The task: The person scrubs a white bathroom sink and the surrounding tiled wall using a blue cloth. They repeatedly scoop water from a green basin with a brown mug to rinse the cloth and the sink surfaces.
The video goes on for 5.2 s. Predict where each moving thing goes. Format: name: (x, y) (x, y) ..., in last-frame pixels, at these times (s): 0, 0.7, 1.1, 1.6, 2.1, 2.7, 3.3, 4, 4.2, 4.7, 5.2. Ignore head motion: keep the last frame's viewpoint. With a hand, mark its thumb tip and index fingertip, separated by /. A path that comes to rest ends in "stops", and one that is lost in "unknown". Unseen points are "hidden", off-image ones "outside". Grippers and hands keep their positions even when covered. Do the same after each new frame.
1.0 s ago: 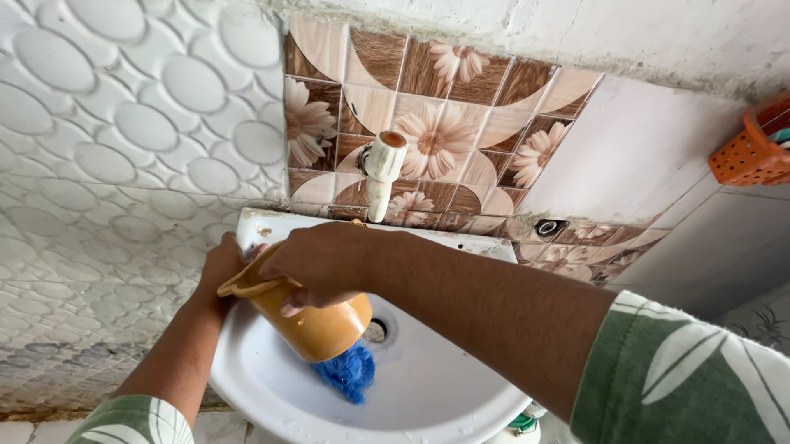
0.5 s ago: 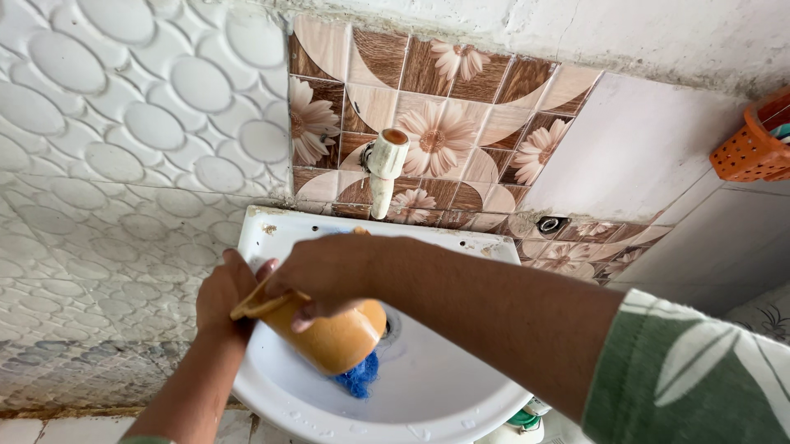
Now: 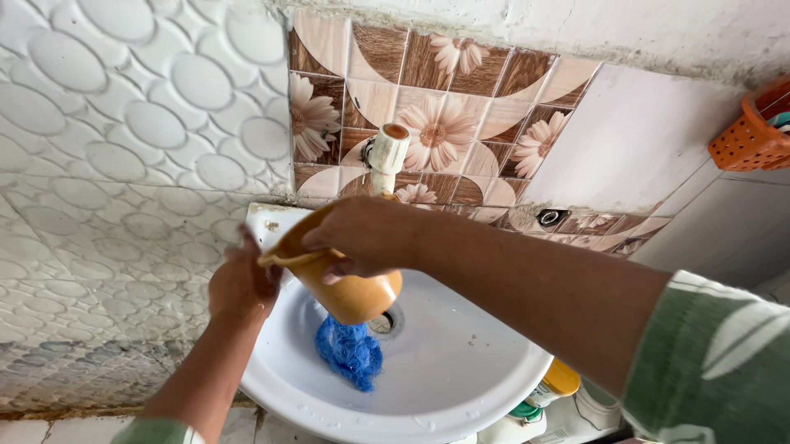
brown plastic mug: (342, 274) (337, 269) (338, 303) (327, 305) (323, 300) (322, 323) (363, 298) (364, 376) (342, 372) (451, 390) (424, 425)
left hand: (270, 251)/(241, 249) (264, 238)/(250, 210) (263, 257)/(245, 270) (271, 277)/(255, 280) (288, 285)/(245, 255) (264, 330)/(219, 318) (255, 314)/(234, 308) (264, 358)/(198, 352) (263, 339)/(224, 336) (328, 398)/(310, 404) (299, 372)/(281, 384)
right hand: (330, 285)/(324, 259) (321, 281)/(289, 257) (312, 303)/(286, 281) (306, 314)/(278, 292) (301, 308)/(262, 293) (301, 353)/(298, 345) (302, 354)/(311, 361) (343, 401)/(323, 392) (333, 405)/(317, 390) (441, 417)/(426, 398) outside

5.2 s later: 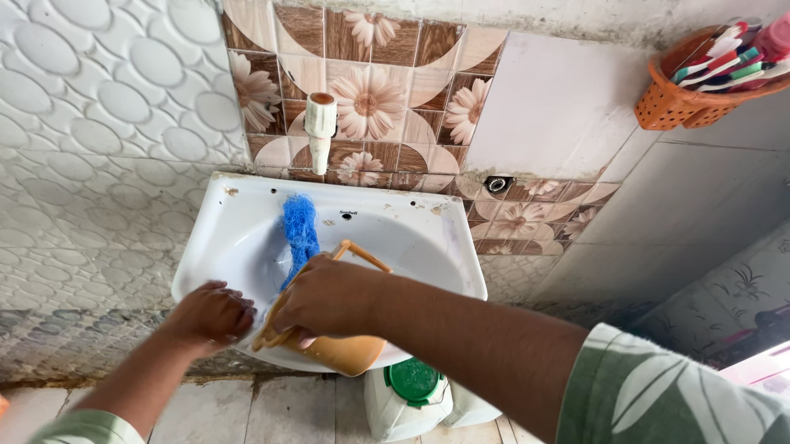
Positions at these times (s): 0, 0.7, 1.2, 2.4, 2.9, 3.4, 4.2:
brown plastic mug: (326, 326) (444, 331) (417, 360) (493, 337) (363, 328) (350, 287) (379, 238)
left hand: (252, 311)/(239, 322) (346, 358)/(337, 366) (359, 354)/(350, 353) (391, 342)/(377, 354) (245, 323)/(238, 322) (239, 282)/(260, 268) (255, 247)/(271, 192)
right hand: (302, 347)/(283, 338) (431, 346)/(419, 335) (400, 384)/(393, 368) (472, 363)/(465, 350) (351, 343)/(338, 329) (315, 296)/(312, 287) (347, 237)/(336, 224)

